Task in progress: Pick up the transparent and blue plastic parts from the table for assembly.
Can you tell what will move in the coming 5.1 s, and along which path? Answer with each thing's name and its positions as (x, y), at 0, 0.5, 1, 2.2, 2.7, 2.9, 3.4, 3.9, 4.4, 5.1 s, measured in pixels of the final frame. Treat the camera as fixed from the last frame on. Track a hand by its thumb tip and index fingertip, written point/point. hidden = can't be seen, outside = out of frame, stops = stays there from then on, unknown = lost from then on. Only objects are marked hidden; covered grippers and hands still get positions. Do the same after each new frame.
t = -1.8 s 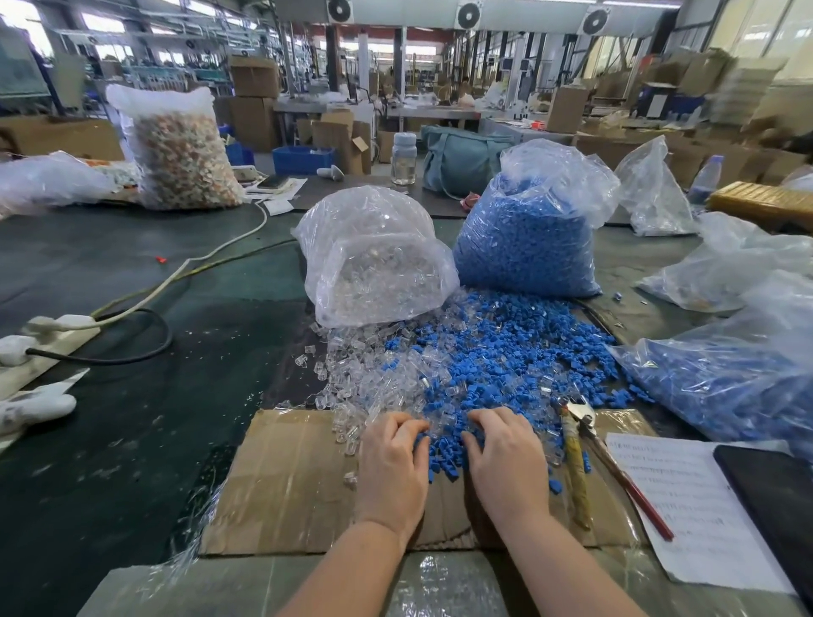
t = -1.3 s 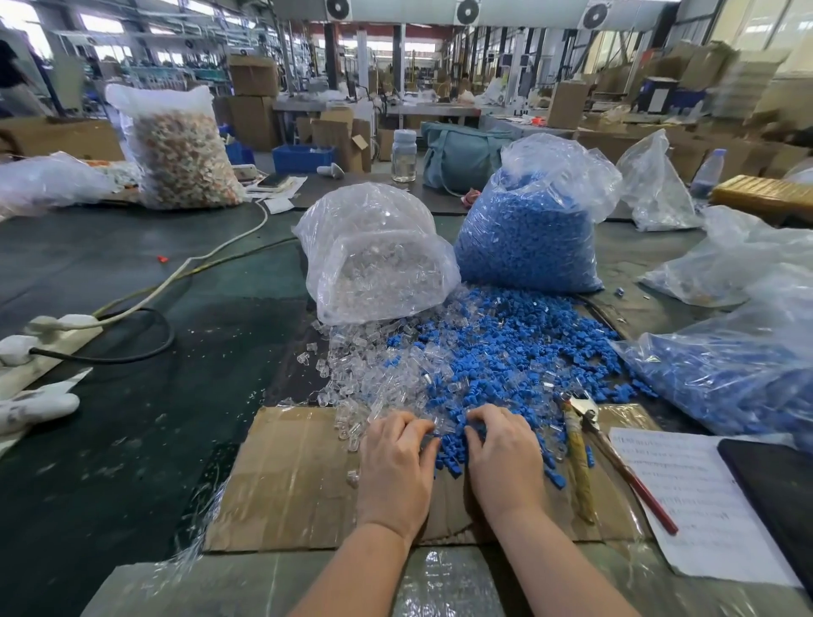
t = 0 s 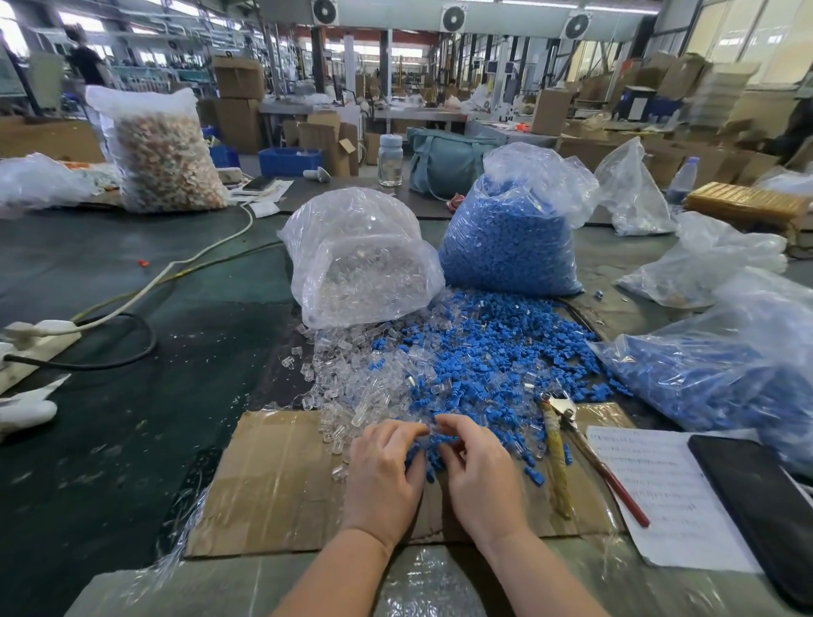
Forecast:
left hand: (423, 455)/(428, 433) (415, 443)/(429, 425) (412, 441)/(417, 411) (413, 417)/(427, 408) (416, 423)/(432, 415) (419, 425)/(425, 416) (416, 432)/(413, 416) (414, 419)/(412, 404) (427, 413)/(428, 398) (416, 422)/(420, 411)
right hand: (440, 441)/(431, 420) (431, 445)/(431, 446) (444, 434)/(442, 440) (429, 415)/(423, 416) (428, 414)/(427, 413) (432, 422)/(423, 417) (423, 436)/(423, 426) (440, 414)/(438, 425) (447, 406)/(444, 415) (429, 421)/(423, 420)

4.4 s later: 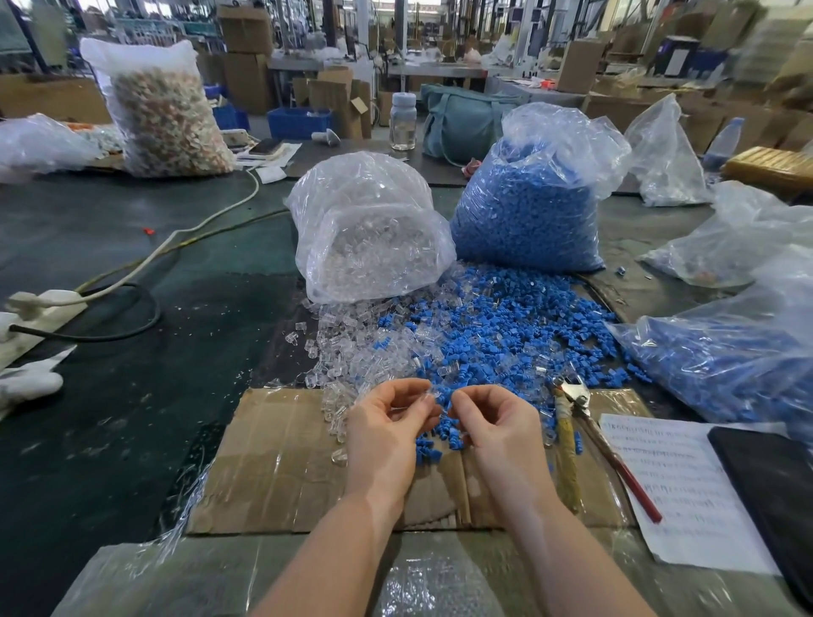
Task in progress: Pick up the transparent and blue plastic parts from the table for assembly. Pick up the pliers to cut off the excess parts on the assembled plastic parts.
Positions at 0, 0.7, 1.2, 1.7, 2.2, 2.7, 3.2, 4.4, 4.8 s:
pliers with red and yellow handles: (581, 425) (581, 425) (581, 425) (581, 425) (578, 411) (465, 409) (451, 410) stops
small blue and clear plastic part: (431, 396) (426, 403) (428, 406) (427, 401) (429, 389) (416, 361) (407, 361) stops
left hand: (431, 398)/(432, 384) (419, 407)/(424, 397) (424, 409)/(429, 403) (428, 404)/(428, 398) (427, 394)/(427, 388) (409, 364)/(412, 358) (398, 366)/(399, 359) stops
right hand: (452, 392)/(448, 402) (433, 407)/(426, 407) (430, 409)/(421, 400) (524, 402)/(551, 378) (568, 424)/(588, 423) (461, 430)/(456, 431) (449, 438)/(437, 438) (450, 450)/(430, 430) (450, 451)/(432, 430)

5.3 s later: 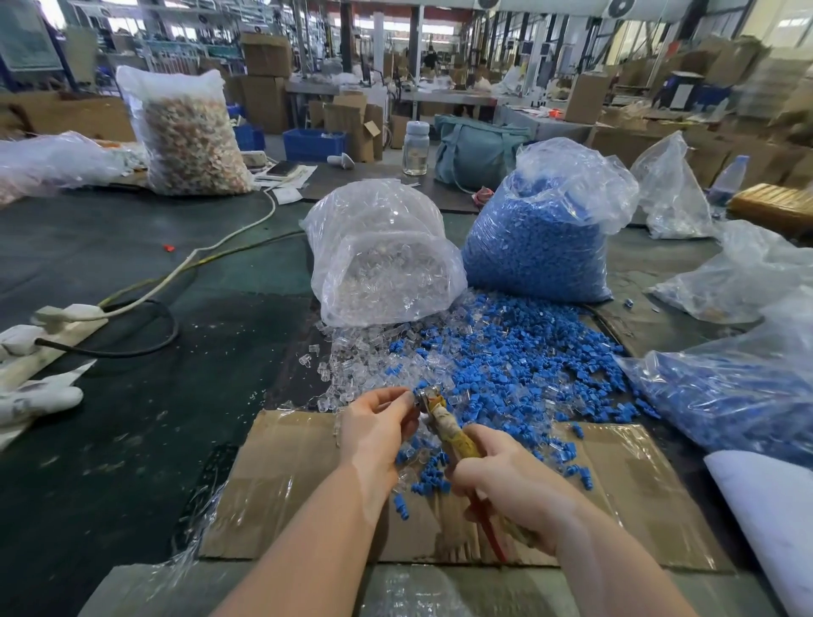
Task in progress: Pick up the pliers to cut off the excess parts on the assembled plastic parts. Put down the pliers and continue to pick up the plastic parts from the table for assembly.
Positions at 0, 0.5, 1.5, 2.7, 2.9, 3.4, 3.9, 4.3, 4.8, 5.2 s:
pliers with red and yellow handles: (460, 445) (457, 440) (480, 441) (479, 436) (479, 437) (506, 433) (524, 433) stops
small blue and clear plastic part: (417, 393) (417, 387) (412, 402) (433, 399) (433, 400) (417, 403) (434, 411) (429, 416) (430, 419) (424, 417)
left hand: (411, 396)/(408, 390) (412, 389)/(411, 383) (403, 406)/(417, 391) (432, 402)/(434, 398) (426, 402)/(432, 398) (409, 405)/(423, 394) (424, 407)/(426, 399) (422, 415)/(424, 407) (422, 417)/(427, 410) (408, 413)/(414, 407)
right hand: (451, 477)/(442, 459) (455, 475)/(443, 450) (481, 467)/(485, 404) (461, 461)/(482, 391) (464, 460)/(480, 394) (482, 443)/(519, 390) (437, 418)/(439, 404) (427, 411)/(430, 415) (431, 415)/(428, 419) (429, 417)/(429, 407)

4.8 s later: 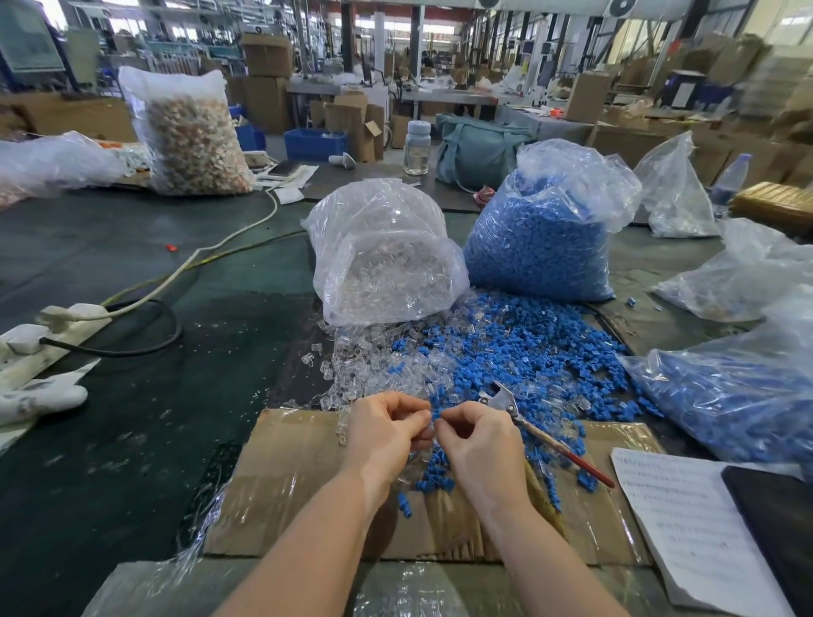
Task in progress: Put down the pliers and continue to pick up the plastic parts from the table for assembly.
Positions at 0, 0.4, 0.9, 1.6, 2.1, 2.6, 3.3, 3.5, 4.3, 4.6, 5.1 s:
small blue and clear plastic part: (433, 417) (426, 415) (317, 431) hidden hidden (292, 431) stops
left hand: (424, 416)/(430, 408) (411, 411)/(417, 405) (309, 417)/(320, 409) (424, 437)/(433, 398) (423, 432)/(430, 400) (296, 434)/(286, 414) (416, 445)/(421, 437) (425, 456)/(427, 453) (420, 439)/(416, 423) (419, 428)/(421, 410) (424, 425)/(424, 418)
right hand: (433, 414)/(431, 418) (432, 416)/(431, 405) (442, 439)/(436, 426) (425, 414)/(420, 411) (419, 416)/(418, 424) (463, 424)/(458, 420) (437, 465)/(443, 460) (444, 453)/(449, 455) (453, 447)/(451, 449) (458, 442)/(455, 446) (457, 428)/(450, 423)

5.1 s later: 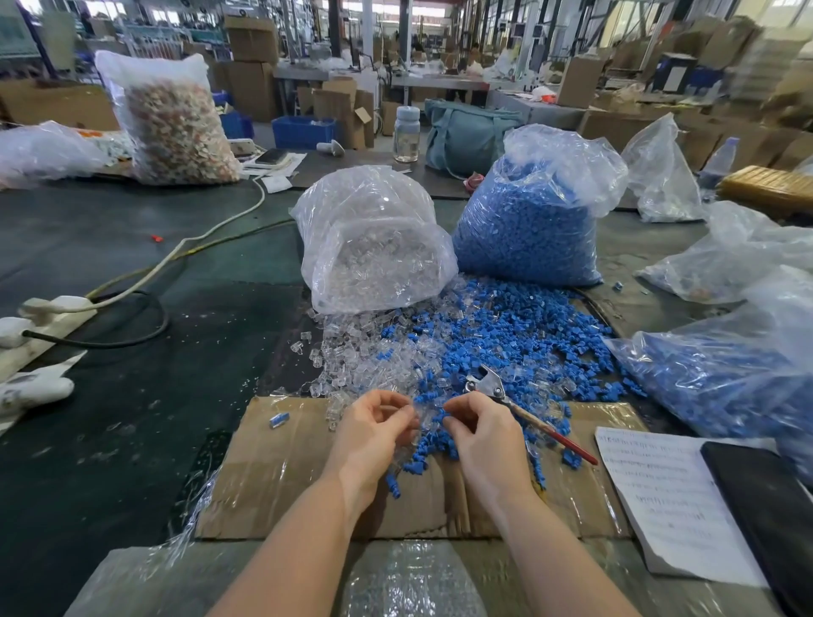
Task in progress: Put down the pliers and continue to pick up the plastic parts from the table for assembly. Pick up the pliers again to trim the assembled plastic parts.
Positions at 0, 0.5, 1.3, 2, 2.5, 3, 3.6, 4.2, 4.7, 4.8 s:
small blue and clear plastic part: (414, 407) (416, 414) (426, 420) (431, 422) (429, 427) (432, 422) (432, 421) (432, 425) (425, 416) (423, 411)
left hand: (412, 409)/(412, 402) (411, 416)/(415, 407) (413, 427)/(414, 419) (427, 429)/(432, 424) (423, 430)/(424, 426) (428, 427)/(427, 422) (426, 426)/(426, 420) (427, 428)/(428, 425) (424, 419)/(423, 419) (422, 415)/(421, 414)
right hand: (445, 412)/(438, 407) (443, 416)/(439, 415) (435, 418)/(434, 416) (432, 425)/(430, 424) (431, 434)/(423, 414) (434, 432)/(428, 411) (437, 430)/(432, 408) (431, 432)/(426, 417) (459, 419)/(478, 383) (481, 424)/(527, 393)

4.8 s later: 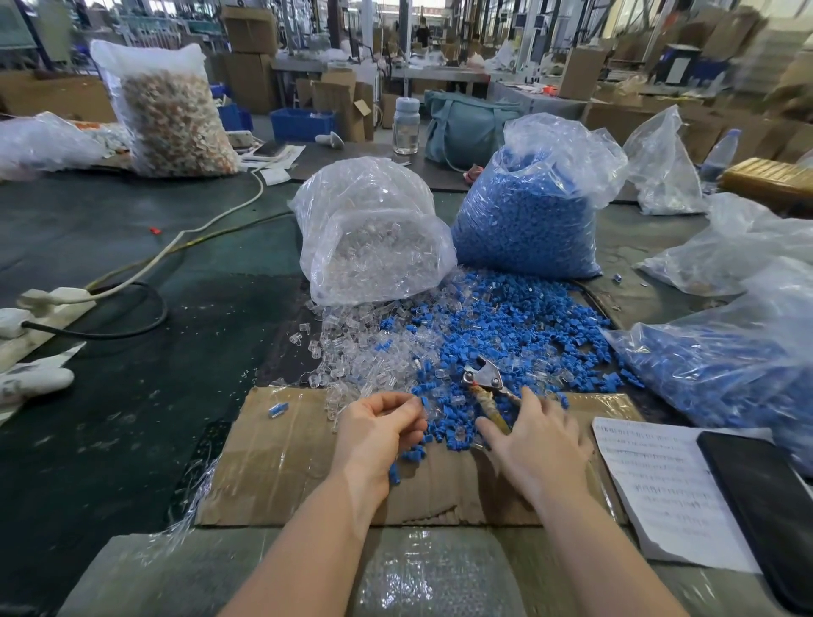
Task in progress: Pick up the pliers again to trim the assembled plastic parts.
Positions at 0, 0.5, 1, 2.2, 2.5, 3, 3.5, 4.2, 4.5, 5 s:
pliers with red and yellow handles: (508, 406) (501, 399) (458, 391) (441, 400) (439, 401) (440, 401) (452, 401) (454, 407) (453, 406) (506, 399)
small blue and clear plastic part: (420, 399) (416, 383) (415, 352) (400, 357) (400, 356) (398, 356) (402, 355) (403, 361) (402, 361) (322, 388)
left hand: (420, 404)/(418, 402) (417, 389)/(416, 387) (412, 359)/(410, 357) (395, 362)/(394, 358) (393, 360)/(393, 357) (391, 356)/(390, 354) (393, 356)/(393, 352) (394, 364)/(394, 360) (395, 364)/(394, 360) (311, 373)/(318, 368)
right hand: (478, 412)/(524, 383) (496, 405)/(514, 399) (452, 377)/(457, 406) (430, 381)/(427, 410) (425, 381)/(429, 411) (428, 386)/(424, 408) (448, 437)/(438, 417) (452, 433)/(439, 411) (449, 440)/(439, 414) (478, 409)/(516, 368)

